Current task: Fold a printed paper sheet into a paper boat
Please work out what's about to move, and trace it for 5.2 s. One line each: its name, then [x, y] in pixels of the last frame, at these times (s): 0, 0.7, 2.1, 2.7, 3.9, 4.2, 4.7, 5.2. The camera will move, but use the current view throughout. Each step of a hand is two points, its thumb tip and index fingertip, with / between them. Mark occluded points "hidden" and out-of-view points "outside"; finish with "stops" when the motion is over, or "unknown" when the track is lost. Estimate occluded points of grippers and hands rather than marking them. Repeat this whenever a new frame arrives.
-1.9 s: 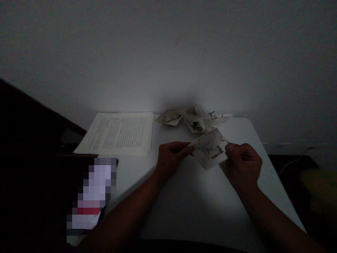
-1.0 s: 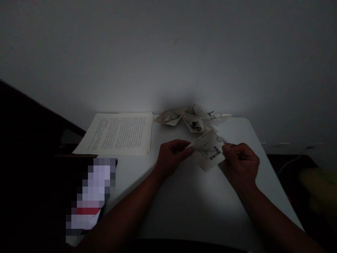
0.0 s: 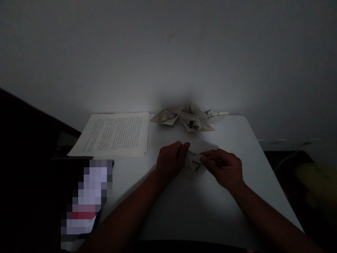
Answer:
folded printed paper sheet: [192, 163] [190, 162] [191, 162] [191, 162] [203, 146] [201, 146] [198, 146] [193, 156]
left hand: [188, 144]/[181, 158] [183, 146]/[175, 160] [182, 144]/[174, 160] [183, 144]/[174, 161] [187, 148]/[186, 157] [185, 146]/[184, 156] [182, 146]/[182, 155] [178, 151]/[175, 157]
right hand: [201, 159]/[206, 164] [206, 162]/[206, 162] [203, 161]/[202, 158] [204, 160]/[204, 157] [221, 145]/[223, 145] [221, 146]/[222, 146] [216, 147]/[215, 148] [207, 153]/[211, 159]

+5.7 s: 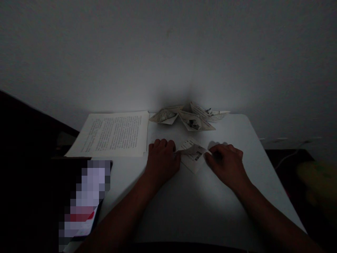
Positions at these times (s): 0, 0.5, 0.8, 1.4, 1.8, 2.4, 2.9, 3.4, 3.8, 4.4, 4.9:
right hand: [207, 154]/[209, 154] [205, 155]/[207, 155] [204, 154]/[209, 156] [206, 152]/[209, 156] [207, 152]/[209, 156] [206, 152]/[210, 156] [207, 152]/[210, 157] [204, 155]/[204, 152] [197, 163]/[193, 157] stops

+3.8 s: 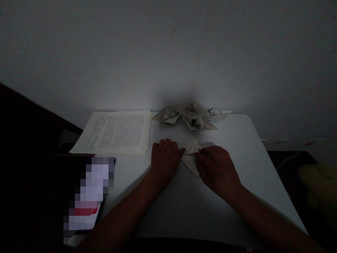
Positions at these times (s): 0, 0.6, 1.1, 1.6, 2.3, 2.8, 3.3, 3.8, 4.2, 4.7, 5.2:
folded printed paper sheet: [192, 157] [191, 157] [191, 156] [193, 154] [194, 155] [193, 156] [192, 156] [196, 156] [197, 155] stops
left hand: [183, 150]/[174, 151] [183, 149]/[175, 150] [183, 148]/[174, 151] [193, 154]/[181, 147] [194, 152]/[180, 149] [183, 152]/[175, 153] [182, 147]/[180, 147] [193, 153]/[196, 150] stops
right hand: [199, 162]/[195, 155] [197, 163]/[194, 155] [196, 162]/[194, 155] [200, 161]/[194, 154] [200, 161]/[194, 153] [199, 161]/[195, 154] [200, 160]/[194, 154] [201, 153]/[202, 146] [197, 152]/[202, 143] [206, 152]/[210, 142] [217, 149]/[216, 142]

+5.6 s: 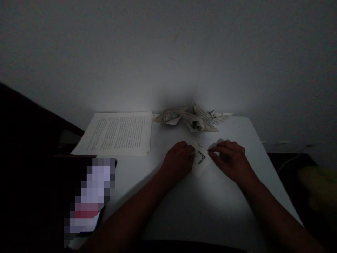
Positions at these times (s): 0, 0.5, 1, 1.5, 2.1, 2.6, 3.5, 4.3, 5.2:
folded printed paper sheet: [199, 159] [200, 158] [197, 157] [199, 157] [200, 158] [198, 166] [203, 172] [211, 170] [207, 142]
left hand: [193, 155]/[194, 152] [195, 156]/[194, 153] [193, 150]/[187, 139] [199, 149]/[194, 151] [204, 161]/[201, 154] [199, 168]/[200, 157] [210, 179]/[201, 174] [204, 163]/[199, 165] [192, 150]/[192, 151]
right hand: [210, 155]/[210, 153] [206, 158]/[208, 154] [207, 157]/[209, 156] [202, 157]/[204, 153] [205, 159]/[205, 150] [217, 163]/[205, 150] [206, 155]/[210, 166] [221, 147]/[224, 162] [226, 145]/[232, 137]

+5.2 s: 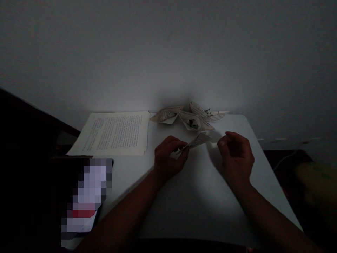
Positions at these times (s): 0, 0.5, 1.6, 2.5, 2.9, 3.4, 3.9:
folded printed paper sheet: [202, 140] [200, 146] [200, 140] [201, 140] [202, 140] [203, 143] [194, 152]
left hand: [188, 148]/[188, 149] [191, 152]/[193, 142] [185, 143]/[184, 145] [185, 144]/[184, 146] [187, 145]/[187, 148] [192, 153]/[182, 149] [190, 146]/[188, 154]
right hand: [221, 143]/[227, 135] [210, 150]/[211, 147] [216, 147]/[214, 149] [217, 146]/[218, 149] [218, 146]/[220, 152] [218, 146]/[222, 149] [207, 154]/[212, 150]

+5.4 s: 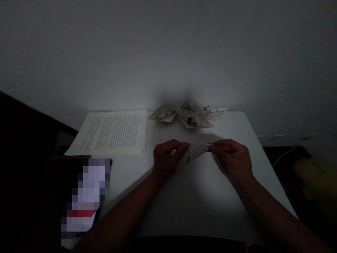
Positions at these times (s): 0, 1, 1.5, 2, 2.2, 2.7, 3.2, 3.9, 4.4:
folded printed paper sheet: [194, 151] [194, 158] [193, 156] [193, 156] [195, 157] [194, 157] [193, 157] [200, 155] [197, 143]
left hand: [187, 144]/[185, 154] [192, 150]/[191, 154] [192, 147]/[190, 152] [192, 145]/[190, 151] [194, 146]/[191, 152] [194, 145]/[191, 152] [193, 145]/[190, 151] [195, 157]/[197, 142] [194, 148]/[190, 154]
right hand: [209, 149]/[213, 144] [213, 149]/[212, 148] [207, 148]/[206, 157] [205, 147]/[205, 161] [206, 148]/[209, 162] [200, 152]/[204, 165] [199, 153]/[203, 165] [206, 150]/[207, 160] [205, 150]/[204, 149]

